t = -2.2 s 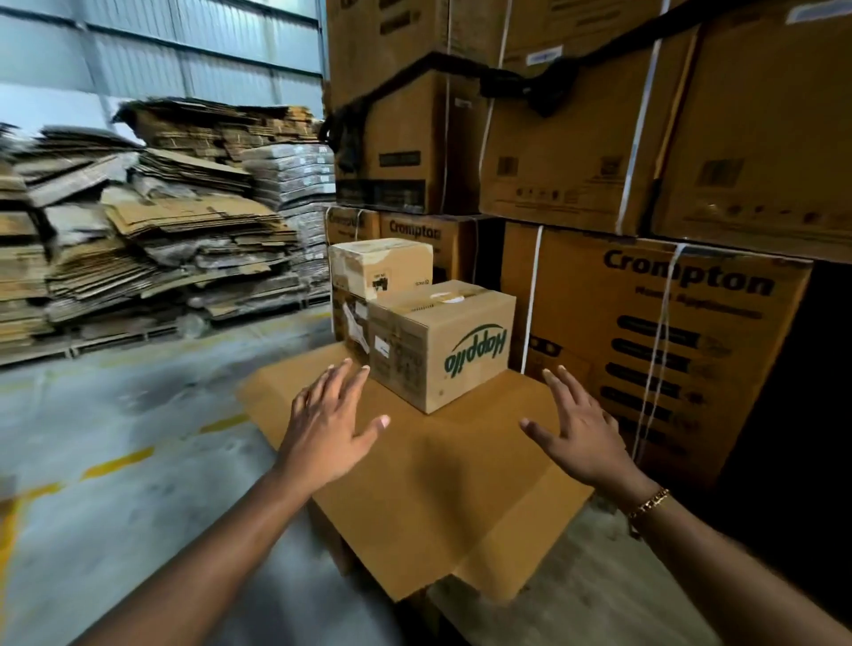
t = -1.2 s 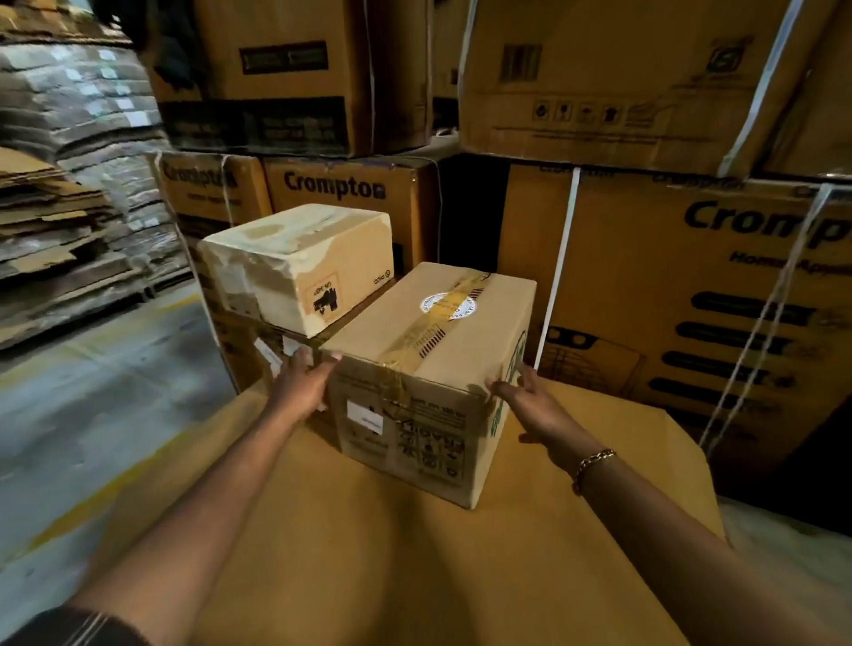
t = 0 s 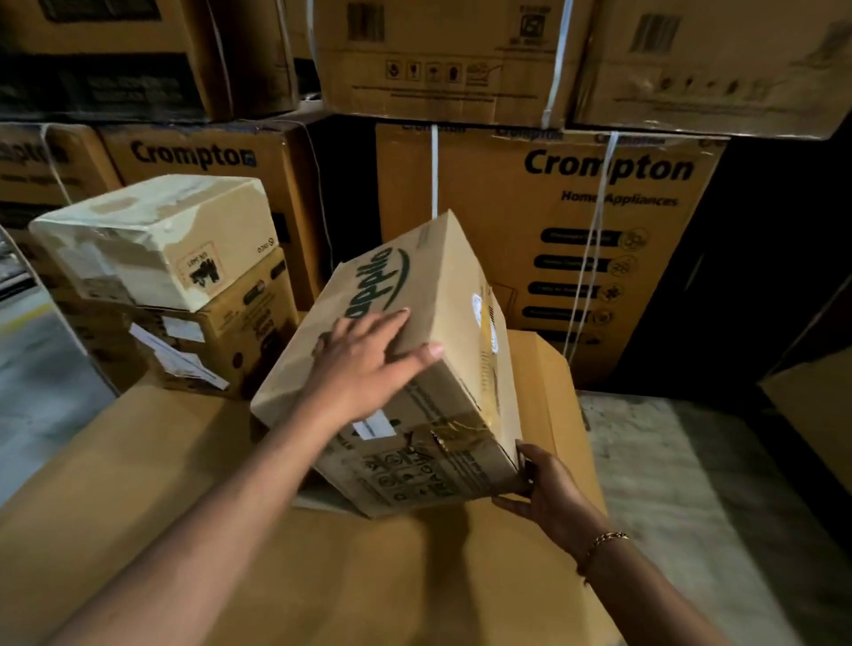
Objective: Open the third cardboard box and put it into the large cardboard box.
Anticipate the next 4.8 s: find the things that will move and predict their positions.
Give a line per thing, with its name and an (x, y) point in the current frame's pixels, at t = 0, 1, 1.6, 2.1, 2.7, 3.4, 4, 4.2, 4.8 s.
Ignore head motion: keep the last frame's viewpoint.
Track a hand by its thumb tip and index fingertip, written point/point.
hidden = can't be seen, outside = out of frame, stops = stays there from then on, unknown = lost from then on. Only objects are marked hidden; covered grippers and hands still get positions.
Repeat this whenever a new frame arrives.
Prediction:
brown Happilo cardboard box: (399, 366) (484, 391) (616, 440) (723, 504) (723, 505) (830, 357) outside outside outside
left hand: (442, 347)/(411, 303) (424, 354)/(430, 377) (797, 439)/(721, 365) outside (727, 497)/(682, 507) outside/(822, 406) outside outside outside
right hand: (517, 446)/(504, 451) (591, 392)/(580, 409) (822, 515)/(785, 522) outside outside outside unknown

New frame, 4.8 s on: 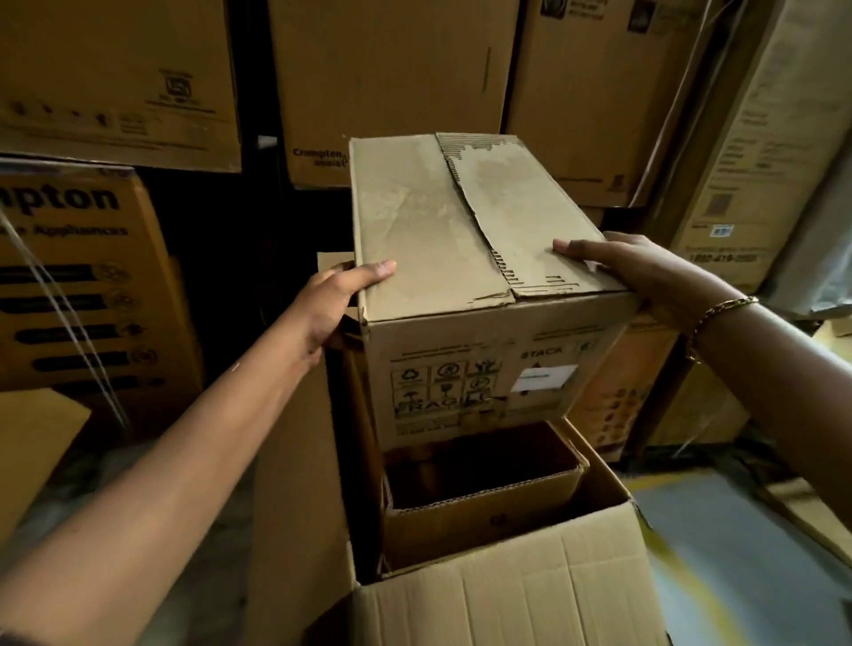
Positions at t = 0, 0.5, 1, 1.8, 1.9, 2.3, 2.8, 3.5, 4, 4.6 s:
brown Happilo cardboard box: (479, 280) (511, 331) (481, 389) (444, 405) (448, 405) (469, 403) (450, 409) (480, 412) (475, 436) (454, 431)
left hand: (399, 258)/(387, 267) (433, 295)/(422, 313) (409, 372)/(402, 380) (452, 432)/(415, 405) (466, 431)/(432, 397) (406, 380)/(387, 345) (348, 419)/(306, 396) (452, 475)/(429, 478) (478, 487)/(422, 510) (415, 429)/(379, 400)
right hand: (556, 241)/(573, 251) (567, 277)/(574, 290) (528, 351)/(537, 359) (463, 422)/(470, 388) (485, 392)/(485, 370) (570, 396)/(561, 361) (530, 394)/(532, 371) (559, 438)/(551, 454) (537, 470)/(544, 482) (474, 425)/(476, 411)

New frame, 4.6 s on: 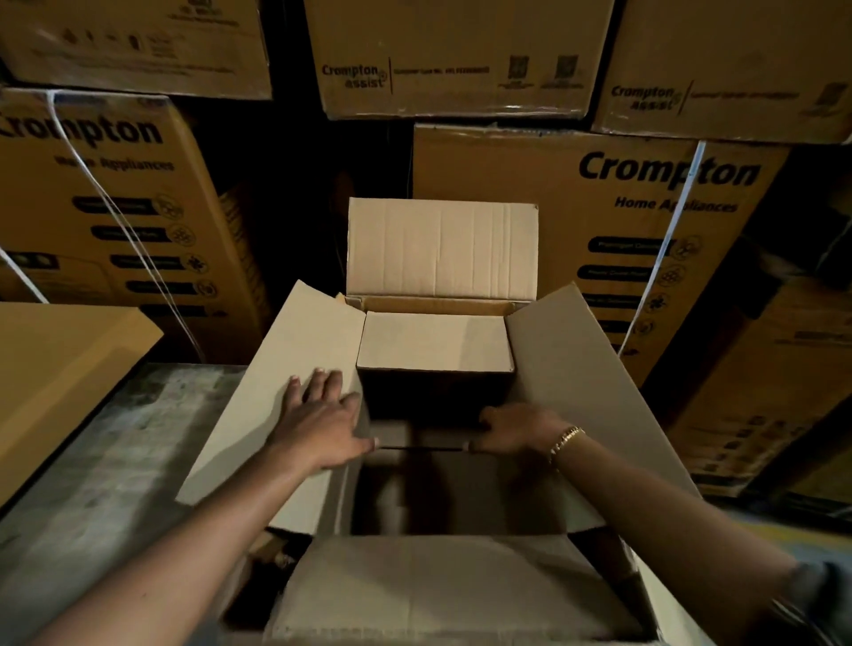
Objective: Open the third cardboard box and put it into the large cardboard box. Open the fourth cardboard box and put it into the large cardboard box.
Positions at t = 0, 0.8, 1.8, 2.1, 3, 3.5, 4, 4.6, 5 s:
brown Happilo cardboard box: (437, 446) (431, 433) (428, 428) (429, 431) (410, 306) stops
left hand: (380, 435)/(357, 387) (396, 313)/(376, 264) (398, 334)/(383, 281) (382, 376)/(362, 325) (216, 514)/(181, 429) outside outside outside outside
right hand: (464, 445)/(483, 423) (475, 315)/(498, 276) (481, 340)/(502, 292) (500, 381)/(524, 334) (479, 457)/(510, 384) outside outside outside outside

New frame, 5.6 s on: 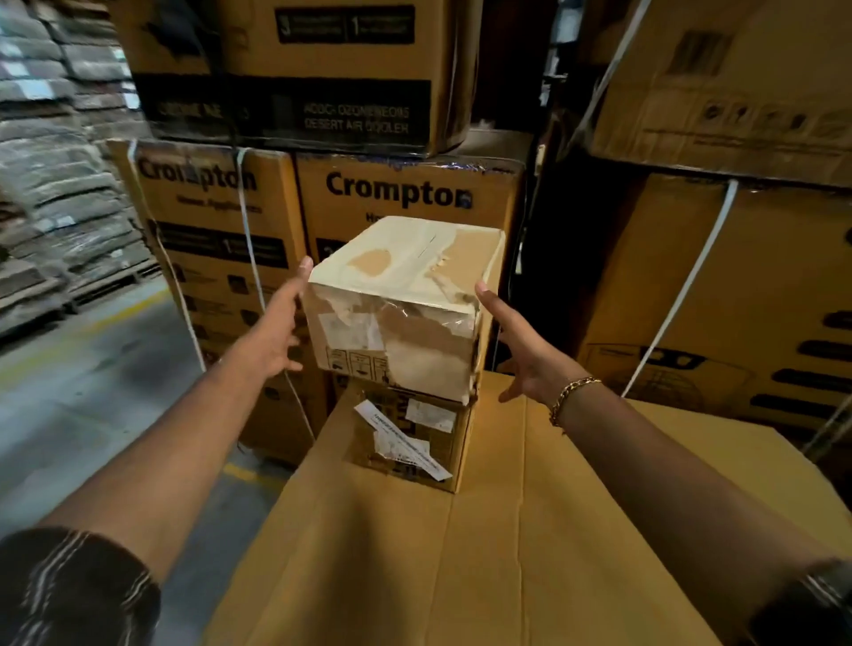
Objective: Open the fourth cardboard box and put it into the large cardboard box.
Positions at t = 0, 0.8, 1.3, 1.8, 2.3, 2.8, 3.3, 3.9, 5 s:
small pale cardboard box with torn tape marks: (403, 306) (422, 285) (551, 345) (663, 581) (755, 634) (720, 584) (780, 634) (851, 596) hidden
left hand: (312, 253)/(306, 289) (330, 271)/(361, 294) (508, 330)/(501, 339) outside/(774, 574) outside/(795, 602) outside (733, 612)/(657, 571) outside/(796, 625) unknown
right hand: (479, 292)/(491, 309) (509, 275)/(474, 315) (703, 411)/(628, 409) outside outside outside outside outside unknown

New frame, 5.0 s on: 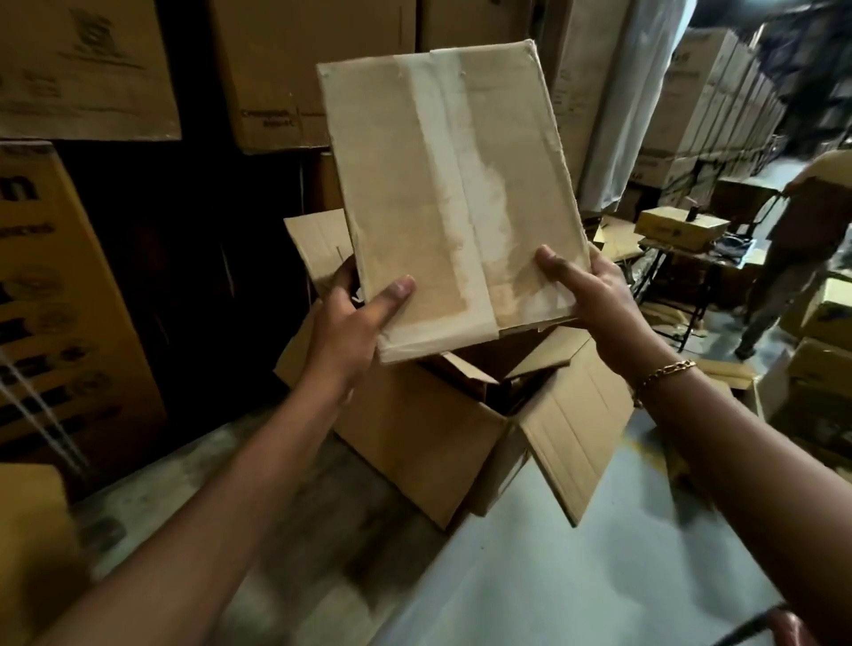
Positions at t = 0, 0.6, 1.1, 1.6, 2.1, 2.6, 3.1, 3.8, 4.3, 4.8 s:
small pale cardboard box with torn tape marks: (453, 202) (502, 225) (493, 292) (474, 342) (477, 339) (466, 347) (461, 351) (480, 337) (489, 321) (474, 336)
left hand: (415, 278)/(384, 256) (481, 239)/(457, 248) (480, 296)/(460, 302) (479, 351)/(460, 346) (484, 348)/(462, 338) (490, 371)/(460, 361) (480, 380)/(457, 359) (481, 355)/(452, 348) (455, 330)/(433, 299) (463, 354)/(435, 334)
right hand: (541, 255)/(547, 243) (548, 220)/(544, 223) (514, 272)/(514, 281) (505, 348)/(492, 339) (471, 346)/(483, 346) (477, 355)/(467, 350) (472, 362)/(459, 354) (501, 308)/(485, 297) (505, 292)/(488, 269) (496, 338)/(485, 338)

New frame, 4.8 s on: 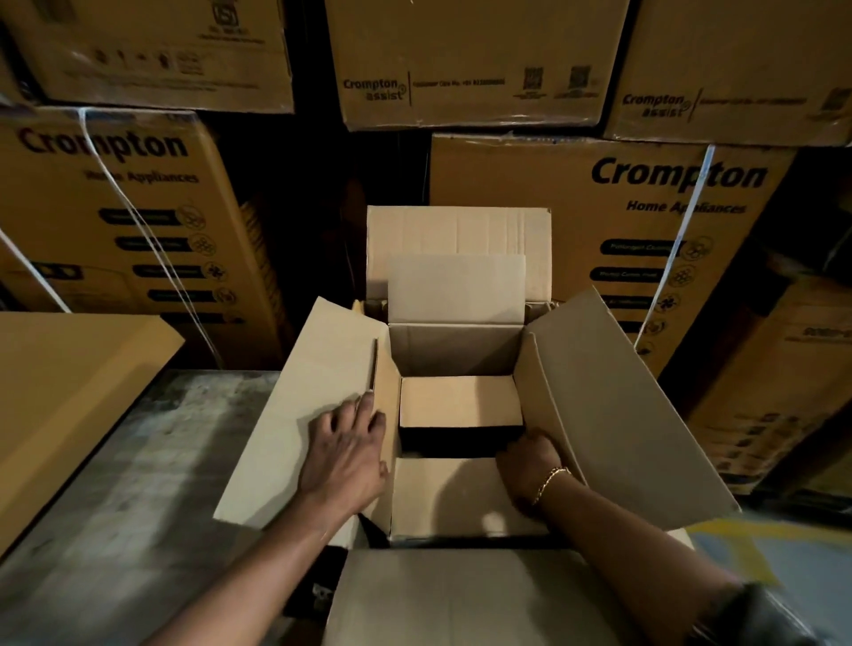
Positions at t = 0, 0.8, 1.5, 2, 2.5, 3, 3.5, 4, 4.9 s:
small pale cardboard box with torn tape marks: (461, 450) (472, 470) (470, 463) (460, 445) (455, 447) (469, 433) (473, 436) (465, 434) (470, 444)
left hand: (384, 465)/(377, 414) (421, 517)/(397, 464) (420, 478)/(405, 451) (425, 412)/(403, 359) (398, 385)/(395, 358) (403, 389)/(392, 366) (405, 388)/(405, 357) (406, 386)/(403, 356) (413, 402)/(401, 355)
right hand: (515, 474)/(513, 461) (525, 536)/(535, 453) (521, 478)/(520, 462) (467, 421)/(469, 411) (456, 405)/(463, 391) (480, 339)/(491, 330) (490, 333)/(507, 333) (454, 449)/(474, 450) (504, 534)/(492, 526)

